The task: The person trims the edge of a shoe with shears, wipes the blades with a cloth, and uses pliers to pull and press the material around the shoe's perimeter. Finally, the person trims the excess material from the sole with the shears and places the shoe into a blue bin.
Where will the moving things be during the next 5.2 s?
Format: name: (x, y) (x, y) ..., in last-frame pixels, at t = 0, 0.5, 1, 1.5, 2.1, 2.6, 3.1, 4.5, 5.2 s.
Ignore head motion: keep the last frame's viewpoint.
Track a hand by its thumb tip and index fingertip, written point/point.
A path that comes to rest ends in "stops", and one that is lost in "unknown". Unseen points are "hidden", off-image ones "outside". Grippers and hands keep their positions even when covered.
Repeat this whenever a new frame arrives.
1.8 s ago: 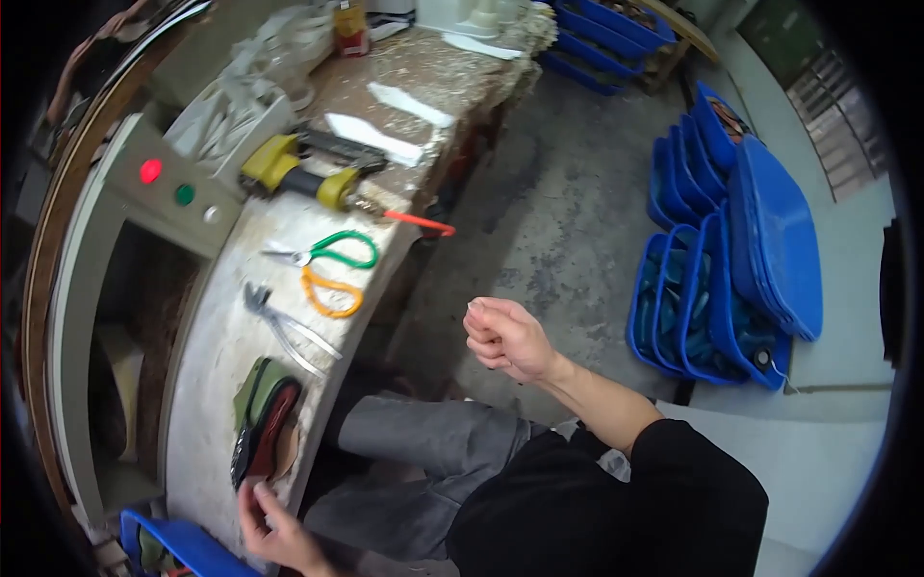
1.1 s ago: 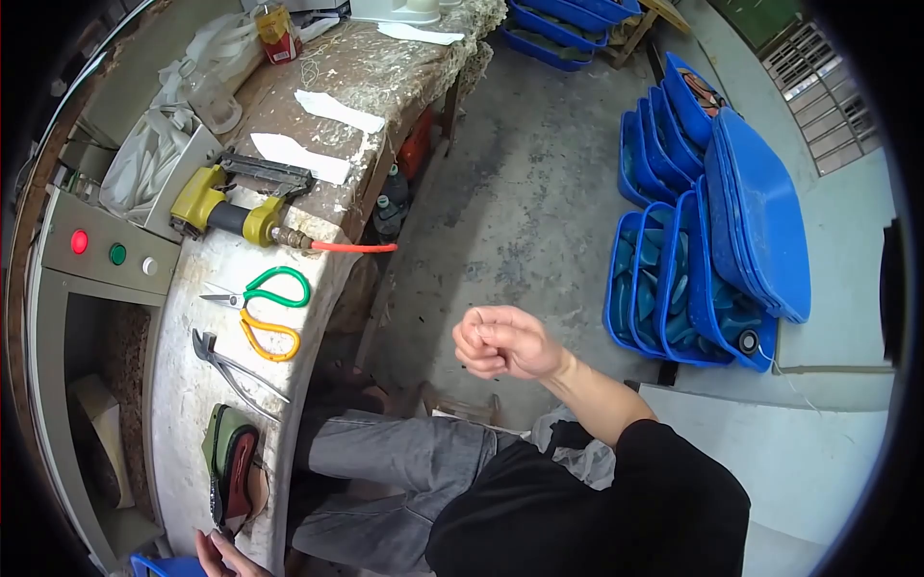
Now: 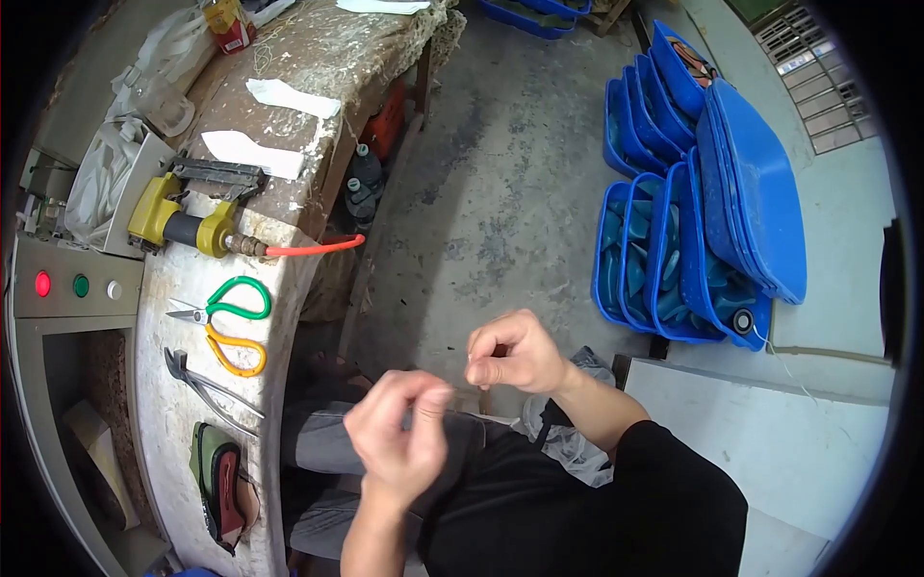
green and black studded shoe: (221, 485) (221, 485) (221, 485) (213, 478) (204, 469) (206, 458) (211, 462) (208, 450) (184, 446)
metal lasting pliers: (202, 388) (202, 388) (202, 388) (194, 384) (185, 378) (242, 445) (254, 476) (236, 471) (245, 486)
left hand: (444, 396)/(444, 383) (447, 404)/(457, 403) (441, 394)/(444, 387) (394, 386)/(398, 382) (207, 516)/(168, 491) (219, 516)/(182, 486) (219, 521)/(183, 484) (222, 516)/(187, 474) (205, 511)/(170, 497)
right hand: (464, 372)/(475, 379) (461, 391)/(472, 401) (474, 390)/(483, 407) (463, 341)/(460, 348) (170, 381)/(167, 367) (208, 473)/(208, 469) (248, 503)/(247, 490) (232, 499)/(221, 487) (246, 522)/(254, 512)

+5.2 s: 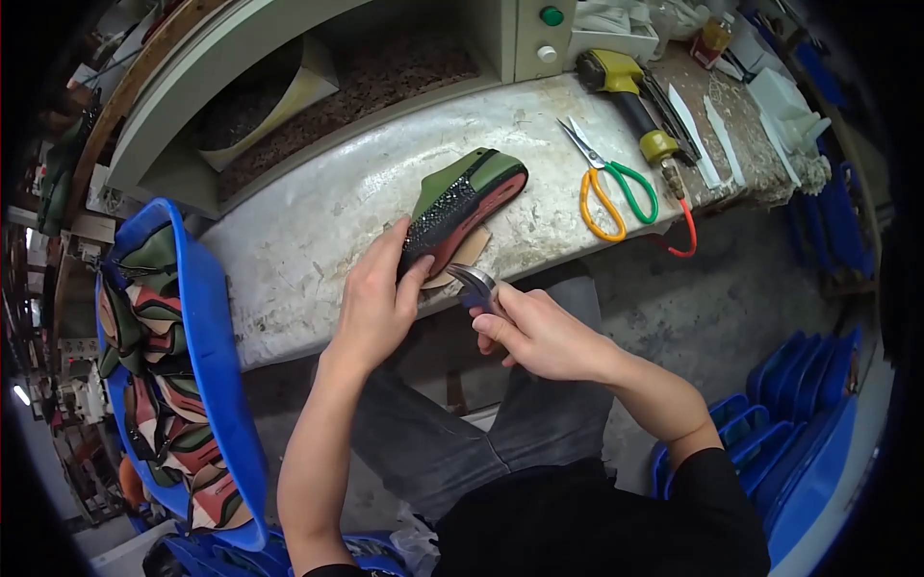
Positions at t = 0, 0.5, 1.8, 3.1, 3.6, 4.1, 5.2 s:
green and black studded shoe: (456, 213) (449, 211) (458, 212) (449, 210) (456, 210) (449, 211) (432, 206)
metal lasting pliers: (484, 299) (462, 281) (474, 274) (474, 249) (460, 295) (485, 304) (453, 250)
left hand: (420, 268)/(403, 218) (411, 274)/(404, 222) (430, 258)/(416, 228) (422, 277)/(414, 217) (412, 272)/(410, 239) (416, 273)/(404, 237) (417, 289)/(402, 253)
right hand: (481, 323)/(491, 324) (463, 301)/(474, 288) (476, 291)/(489, 278) (460, 278)/(462, 270) (454, 316)/(460, 306) (474, 331)/(481, 327) (457, 282)/(458, 260)

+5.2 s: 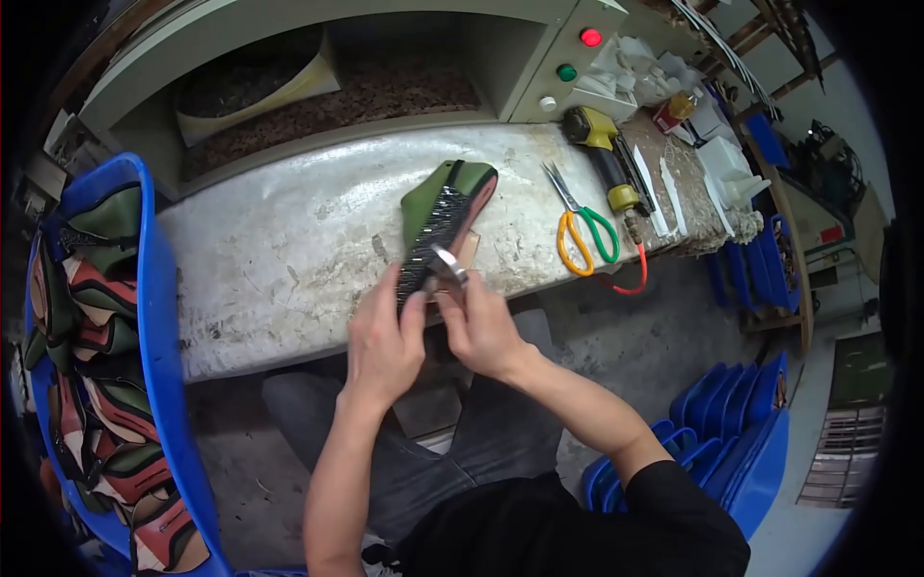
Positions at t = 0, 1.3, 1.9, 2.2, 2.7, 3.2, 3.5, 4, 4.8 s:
green and black studded shoe: (442, 228) (466, 231) (477, 246) (465, 245) (450, 244) (465, 244) (468, 243) (476, 244) (456, 246)
metal lasting pliers: (455, 273) (571, 352) (516, 318) (484, 289) (476, 285) (511, 290) (515, 279) (523, 292) (526, 285)
left hand: (415, 307)/(404, 270) (460, 295)/(446, 219) (427, 283)/(457, 248) (420, 277)/(449, 247) (419, 270)/(445, 231) (439, 257)/(456, 215) (439, 264)/(455, 220) (463, 260)/(467, 218) (428, 289)/(444, 218)
right hand: (455, 303)/(459, 282) (561, 360)/(552, 347) (519, 346)/(524, 335) (492, 317)/(493, 298) (494, 300)/(492, 281) (513, 312)/(513, 293) (527, 300)/(528, 283) (530, 314)/(531, 292) (513, 314)/(518, 295)

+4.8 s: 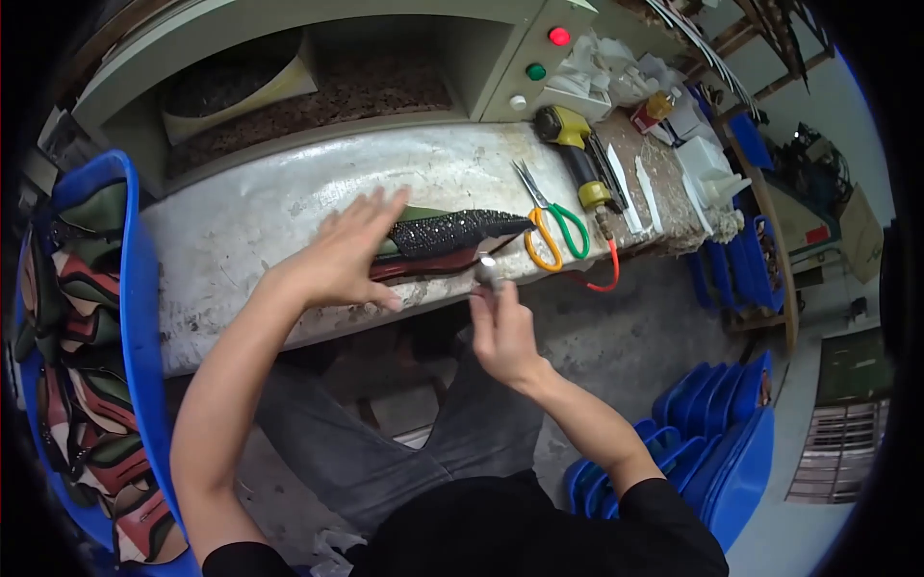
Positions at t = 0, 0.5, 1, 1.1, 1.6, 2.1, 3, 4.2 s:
green and black studded shoe: (422, 241) (459, 248) (463, 251) (466, 249) (454, 250) (466, 248) (469, 253) (466, 258)
metal lasting pliers: (491, 280) (510, 301) (502, 291) (506, 300) (484, 295) (497, 299) (497, 297) (486, 299)
left hand: (394, 283)/(410, 214) (472, 266)/(482, 216) (464, 268)/(481, 222) (466, 269)/(485, 222) (458, 277)/(473, 225) (472, 259)/(475, 232) (472, 260)/(473, 233) (469, 265)/(470, 239)
right hand: (478, 308)/(483, 290) (507, 320)/(500, 323) (496, 313)/(499, 313) (502, 320)/(507, 319) (489, 316)/(498, 304) (497, 315)/(505, 304) (493, 314)/(503, 303) (484, 317)/(486, 303)

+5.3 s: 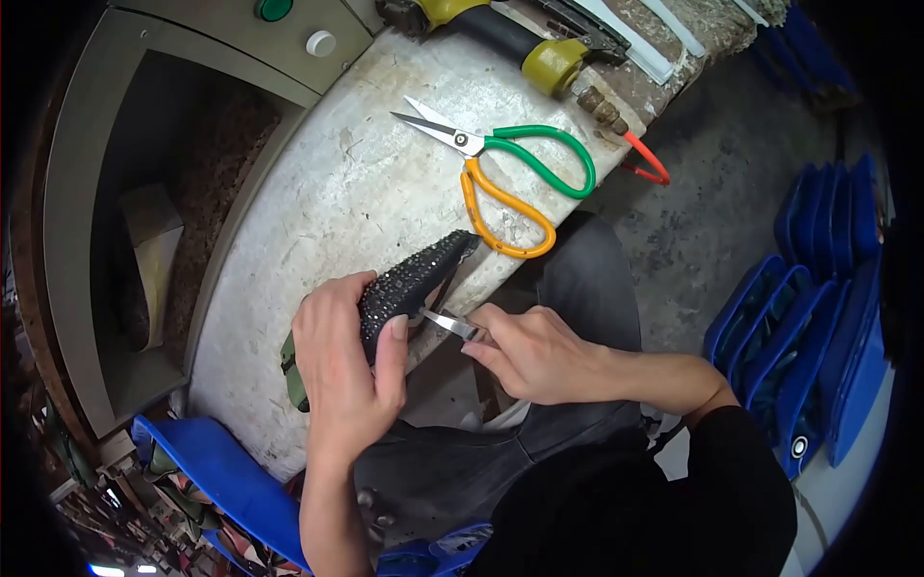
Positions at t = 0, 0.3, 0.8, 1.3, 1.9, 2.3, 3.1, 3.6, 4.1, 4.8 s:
green and black studded shoe: (377, 310) (379, 307) (369, 317) (381, 309) (380, 302) (365, 332) (348, 330) (347, 324) (351, 317) (381, 561)
metal lasting pliers: (469, 333) (477, 317) (434, 297) (433, 355) (467, 338) (470, 374) (396, 288) (419, 270) (415, 268) (347, 243)
shears with green and orange handles: (504, 169) (504, 169) (504, 169) (504, 169) (504, 169) (504, 169) (504, 169) (504, 169) (504, 169) (458, 136)
left hand: (399, 325)/(374, 279) (406, 316)/(371, 273) (405, 336)/(364, 277) (378, 334)/(368, 272) (388, 314)/(359, 268) (360, 362)/(322, 309) (350, 355)/(311, 303) (348, 352)/(307, 304) (358, 358)/(305, 307) outside/(350, 530)
right hand: (471, 348)/(477, 327) (489, 356)/(493, 339) (433, 333)/(437, 309) (439, 395)/(444, 375) (471, 378)/(477, 361) (500, 398)/(479, 328) (434, 325)/(416, 250) (439, 297)/(433, 222) (437, 295)/(427, 228) (476, 172)/(464, 137)

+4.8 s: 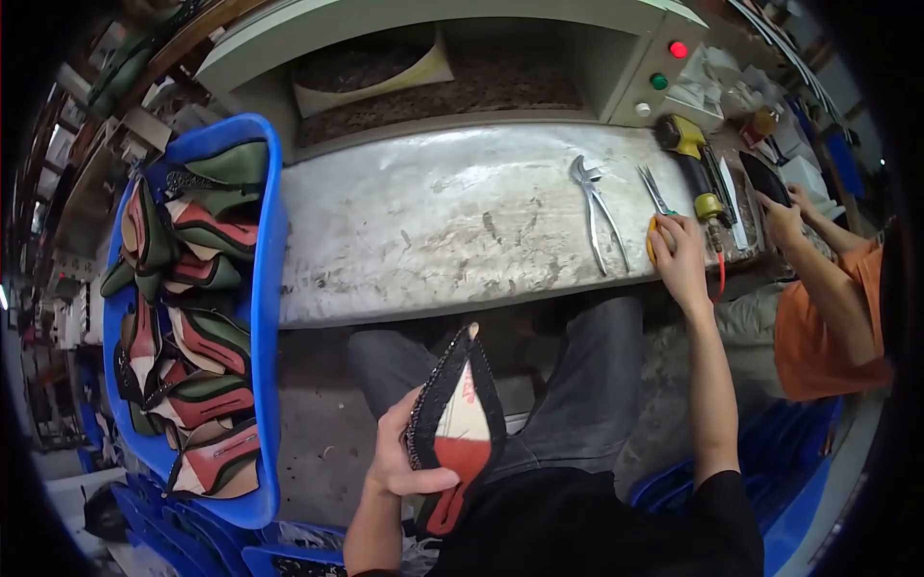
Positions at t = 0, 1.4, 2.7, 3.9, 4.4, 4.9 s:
green and black studded shoe: (456, 430) (439, 516) (482, 433) (495, 416) (532, 436) (534, 429)
shears with green and orange handles: (663, 216) (596, 435) (598, 419) (570, 440) (633, 393) (600, 462)
left hand: (451, 473)/(448, 384) (397, 528)/(453, 493) (489, 480)/(481, 406) (511, 447)/(479, 385) (540, 464)/(547, 403) (538, 452)/(551, 395)
right hand: (656, 236)/(660, 219) (605, 444)/(573, 426) (612, 420)/(593, 400) (556, 449)/(554, 423) (626, 411)/(635, 374) (603, 440)/(600, 425)

